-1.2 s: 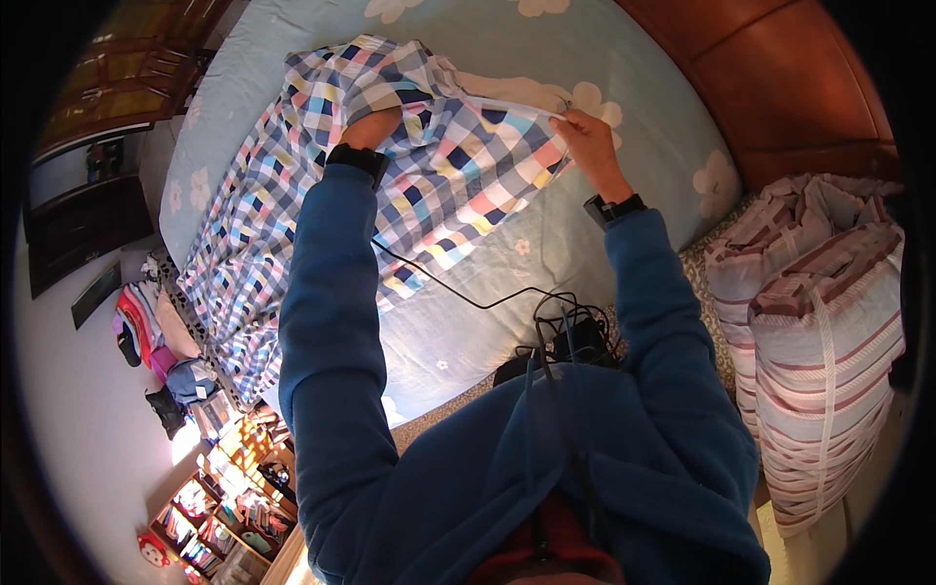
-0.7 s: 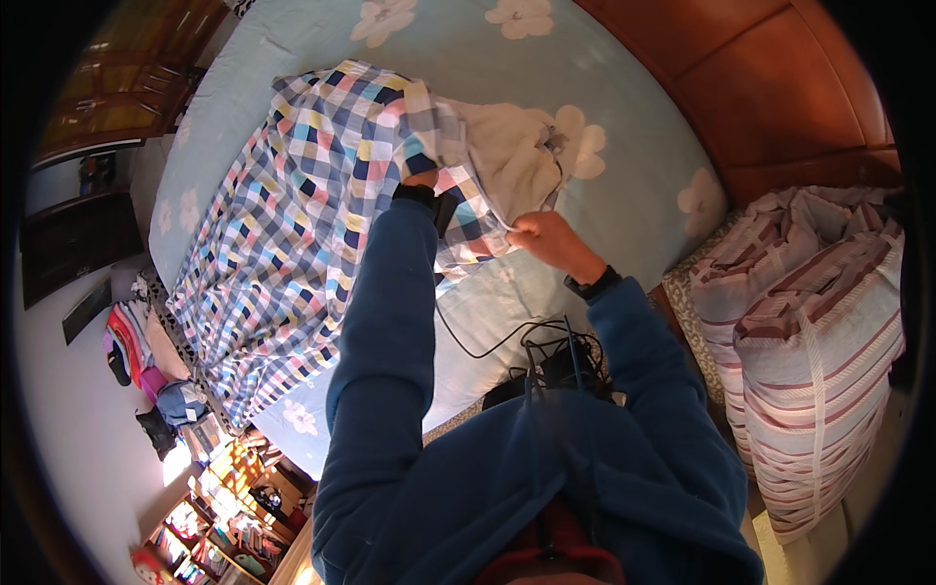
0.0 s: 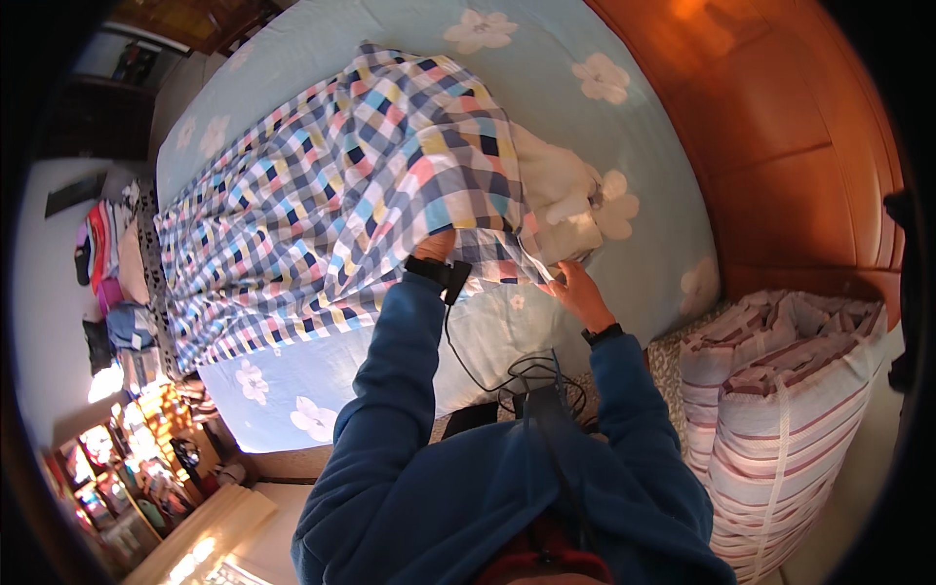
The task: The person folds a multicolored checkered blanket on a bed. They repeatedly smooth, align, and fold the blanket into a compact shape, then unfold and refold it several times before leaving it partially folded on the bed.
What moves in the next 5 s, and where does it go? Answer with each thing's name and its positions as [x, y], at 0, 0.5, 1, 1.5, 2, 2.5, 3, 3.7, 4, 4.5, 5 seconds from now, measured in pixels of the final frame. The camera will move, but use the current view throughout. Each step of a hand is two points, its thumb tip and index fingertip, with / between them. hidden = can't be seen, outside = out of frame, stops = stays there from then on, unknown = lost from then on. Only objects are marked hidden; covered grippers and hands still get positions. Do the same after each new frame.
multicolored checkered blanket cover: [344, 205] [310, 229] [293, 237] [339, 215] [337, 228] [354, 226] [381, 232] [355, 205] [368, 188] [376, 155] [348, 171]
cream inner blanket: [556, 190] [556, 190] [556, 190] [556, 190] [556, 190] [556, 190] [556, 190] [556, 190] [556, 190] [556, 190] [528, 173]
left hand: [445, 211]/[440, 193] [484, 209]/[489, 197] [428, 199]/[421, 184] [356, 255]/[363, 244] [293, 249]/[304, 227] [300, 236]/[311, 214] [317, 198]/[326, 182] [452, 175]/[473, 160] unknown
right hand: [550, 283]/[558, 267] [483, 211]/[481, 192] [516, 212]/[524, 209] [544, 238]/[552, 233] [531, 196]/[540, 186] [550, 172]/[540, 164] [570, 146]/[562, 121] [508, 218]/[500, 213] [492, 241]/[487, 235] [474, 258]/[468, 255] [485, 269]/[480, 273]

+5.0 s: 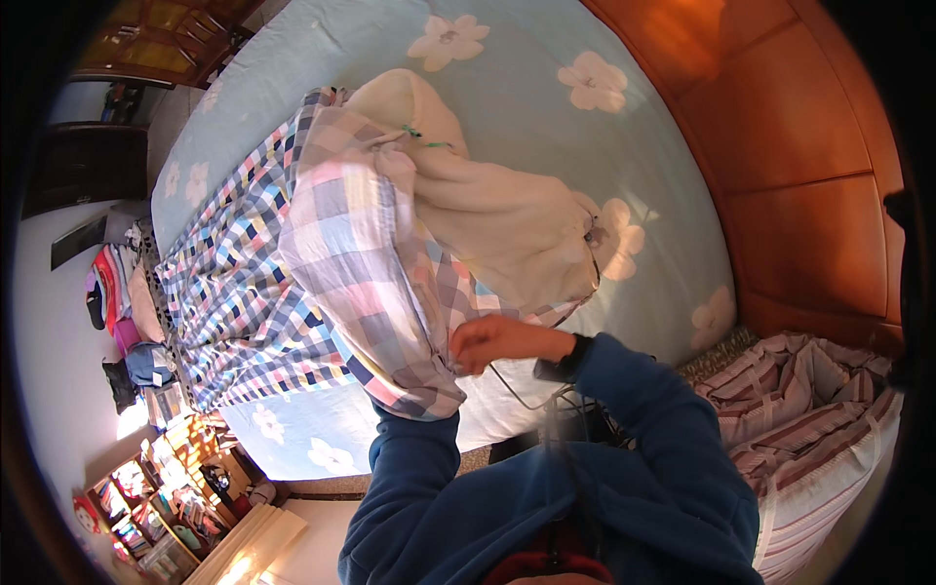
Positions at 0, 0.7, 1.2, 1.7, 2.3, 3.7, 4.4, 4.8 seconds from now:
multicolored checkered blanket cover: [300, 266] [302, 273] [270, 298] [245, 351] [233, 372] stops
cream inner blanket: [499, 217] [466, 202] [475, 201] [437, 260] [433, 286] [444, 286] [442, 294] [445, 306]
right hand: [459, 356]/[455, 358] [441, 159]/[434, 130] [427, 254]/[417, 245] [435, 331]/[432, 325] [404, 344]/[399, 339] [406, 327]/[392, 316] [428, 362]/[426, 350] [426, 377]/[422, 363]

